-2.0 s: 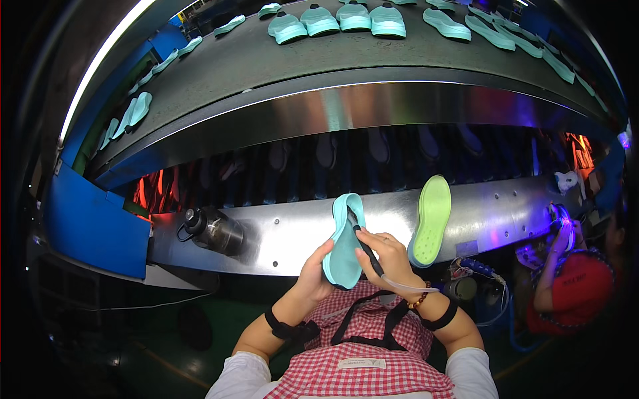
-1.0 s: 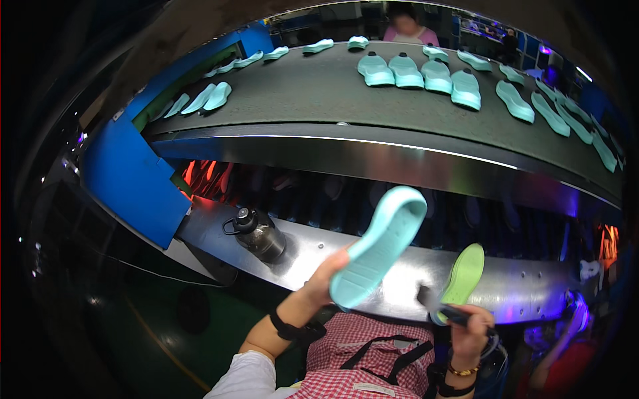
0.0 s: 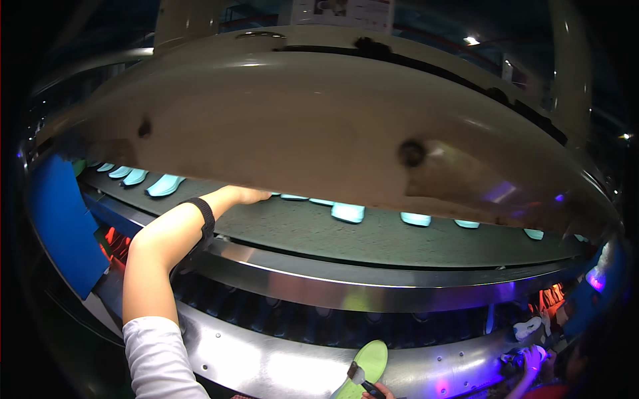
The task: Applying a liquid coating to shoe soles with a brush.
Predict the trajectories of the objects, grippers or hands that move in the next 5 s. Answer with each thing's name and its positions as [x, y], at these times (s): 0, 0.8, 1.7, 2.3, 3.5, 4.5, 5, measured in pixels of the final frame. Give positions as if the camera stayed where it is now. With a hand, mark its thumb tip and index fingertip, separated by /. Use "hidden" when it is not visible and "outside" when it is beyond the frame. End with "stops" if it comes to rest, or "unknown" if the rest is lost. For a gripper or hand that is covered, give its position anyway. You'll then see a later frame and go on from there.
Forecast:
black-handled coating brush: [369, 386] [374, 393] [328, 394] outside outside outside outside
turquoise shoe sole: [293, 197] [336, 238] [291, 395] [286, 385] [260, 373] [315, 389] outside
left hand: [273, 197]/[271, 178] [315, 262]/[308, 253] [261, 373]/[306, 384] [260, 370]/[297, 373] [218, 357]/[272, 360] [276, 385]/[303, 382] [290, 397]/outside
right hand: [388, 393]/[374, 385] [383, 398]/[375, 389] [325, 397]/[325, 389] outside outside outside outside

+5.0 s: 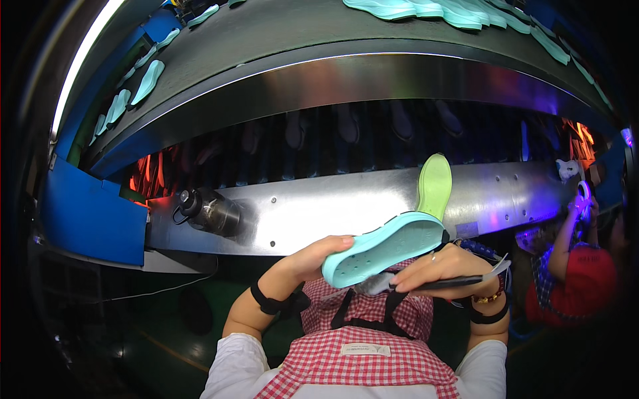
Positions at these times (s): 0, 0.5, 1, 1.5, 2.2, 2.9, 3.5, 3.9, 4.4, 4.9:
black-handled coating brush: [424, 284] [426, 282] [403, 249] [391, 279] [415, 263] [415, 255] [418, 280] [438, 282] [435, 231] [423, 223]
turquoise shoe sole: [383, 248] [360, 235] [352, 240] [341, 227] [330, 213] [367, 185] [402, 222] [394, 245] [397, 226] [384, 214]
left hand: [355, 240]/[373, 245] [308, 230]/[345, 230] [314, 215]/[368, 216] [297, 209]/[361, 194] [284, 208]/[337, 178] [318, 211]/[362, 187] [365, 220]/[389, 214] [379, 237]/[390, 237] [373, 222]/[394, 223] [366, 215]/[386, 211]
right hand: [415, 294]/[401, 287] [416, 292]/[411, 283] [391, 259]/[390, 246] [377, 283]/[373, 272] [411, 276]/[405, 265] [406, 268]/[398, 251] [412, 291]/[398, 284] [431, 285]/[414, 286] [431, 236]/[424, 228] [415, 217]/[416, 205]

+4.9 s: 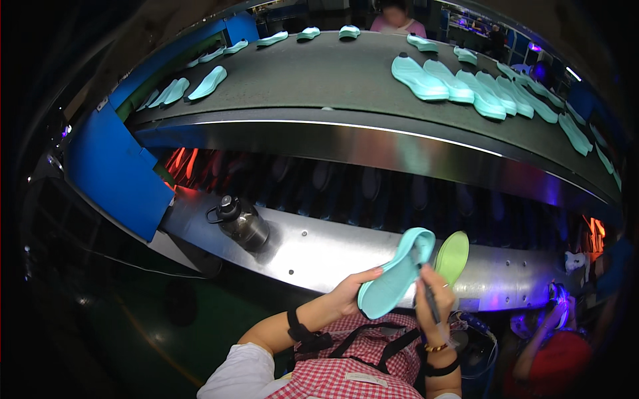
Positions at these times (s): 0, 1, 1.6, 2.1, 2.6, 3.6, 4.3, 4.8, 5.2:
black-handled coating brush: [427, 289] [458, 306] [464, 304] [459, 293] [424, 269] [444, 312] [441, 318] [442, 319] [440, 334]
turquoise shoe sole: [396, 273] [257, 73] stops
turquoise shoe sole: [417, 78] [441, 77] [434, 109] [386, 272] [400, 286] [398, 273] [398, 259] [435, 264] [440, 285]
left hand: [381, 270]/[399, 271] [403, 106]/[403, 81] [360, 114]/[359, 117] [366, 259]/[399, 263] [369, 264]/[404, 264] [355, 251]/[408, 256] [331, 244]/[392, 235] [394, 272]/[414, 262] [412, 279]/[424, 287]
right hand: [423, 283]/[426, 272] [458, 308]/[457, 296] [458, 307]/[461, 297] [457, 298]/[459, 285] [411, 271]/[412, 262] [425, 320]/[425, 305] [427, 329]/[425, 317] [426, 324]/[425, 311] [431, 342]/[423, 334]

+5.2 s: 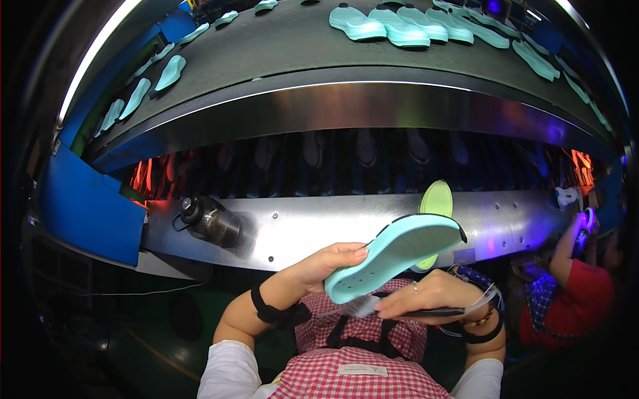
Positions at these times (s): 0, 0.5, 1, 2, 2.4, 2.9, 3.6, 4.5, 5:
black-handled coating brush: [411, 312] [423, 305] [424, 300] [407, 315] [408, 287] [413, 292] [417, 309] [443, 233] [447, 268]
turquoise shoe sole: [393, 255] [373, 270] [343, 258] [344, 243] [366, 218] [382, 242] [402, 272] [392, 227] [315, 143]
left hand: [363, 252]/[384, 257] [343, 262]/[368, 262] [308, 224]/[363, 228] [296, 232]/[351, 213] [320, 240]/[366, 218] unknown
right hand: [402, 322]/[389, 315] [419, 313]/[409, 306] [415, 310]/[415, 293] [395, 323]/[389, 309] [399, 293]/[395, 279] [407, 294]/[403, 280] [416, 313]/[402, 310] [437, 234]/[436, 223] [434, 269]/[437, 258]

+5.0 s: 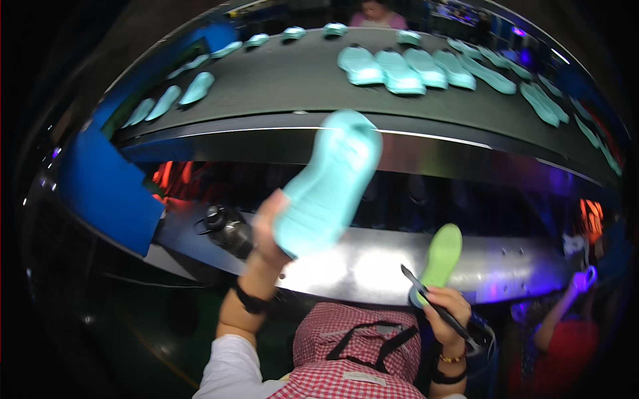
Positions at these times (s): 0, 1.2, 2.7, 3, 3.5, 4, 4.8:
black-handled coating brush: [437, 307] [438, 308] [420, 288] [422, 296] [441, 322] [429, 306] [454, 328]
turquoise shoe sole: [327, 185] [247, 80] stops
turquoise shoe sole: [360, 66] [348, 97] [381, 288] [383, 281] [362, 264] [398, 251] [413, 299]
left hand: [274, 192]/[320, 185] [336, 106]/[327, 111] [351, 260]/[393, 265] [344, 254]/[396, 259] [302, 253]/[370, 239] [355, 261]/[393, 251] [392, 288]/[404, 293]
right hand: [425, 306]/[429, 297] [425, 312]/[435, 297] [405, 295]/[405, 283] [408, 299]/[408, 289] [411, 329]/[410, 318] [426, 312]/[426, 298] [439, 340]/[430, 336]

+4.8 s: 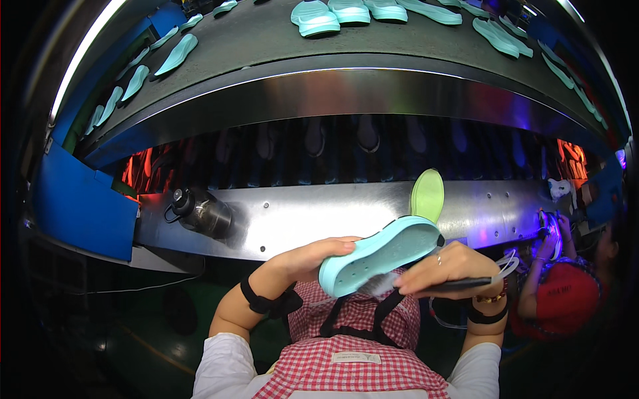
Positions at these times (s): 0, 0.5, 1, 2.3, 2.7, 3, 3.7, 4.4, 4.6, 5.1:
black-handled coating brush: [434, 286] [424, 291] [389, 276] [399, 271] [402, 277] [399, 300] [412, 283] [394, 250] [408, 229] [452, 241]
turquoise shoe sole: [380, 255] [357, 236] [345, 235] [347, 197] [362, 191] [358, 192] [374, 249] [370, 221] [360, 219] [277, 100]
left hand: [357, 245]/[375, 249] [314, 215]/[349, 221] [304, 211]/[355, 205] [310, 214]/[350, 196] [311, 209]/[349, 191] [310, 198]/[359, 192] [357, 241]/[367, 245] [340, 219]/[363, 219] [335, 220]/[358, 217] [226, 117]/[279, 102]
right hand: [419, 301]/[407, 297] [409, 300]/[403, 288] [378, 278]/[377, 268] [386, 279]/[384, 266] [388, 283]/[383, 273] [385, 314]/[378, 304] [414, 283]/[395, 283] [387, 260]/[378, 245] [401, 229]/[398, 217] [461, 245]/[451, 232]

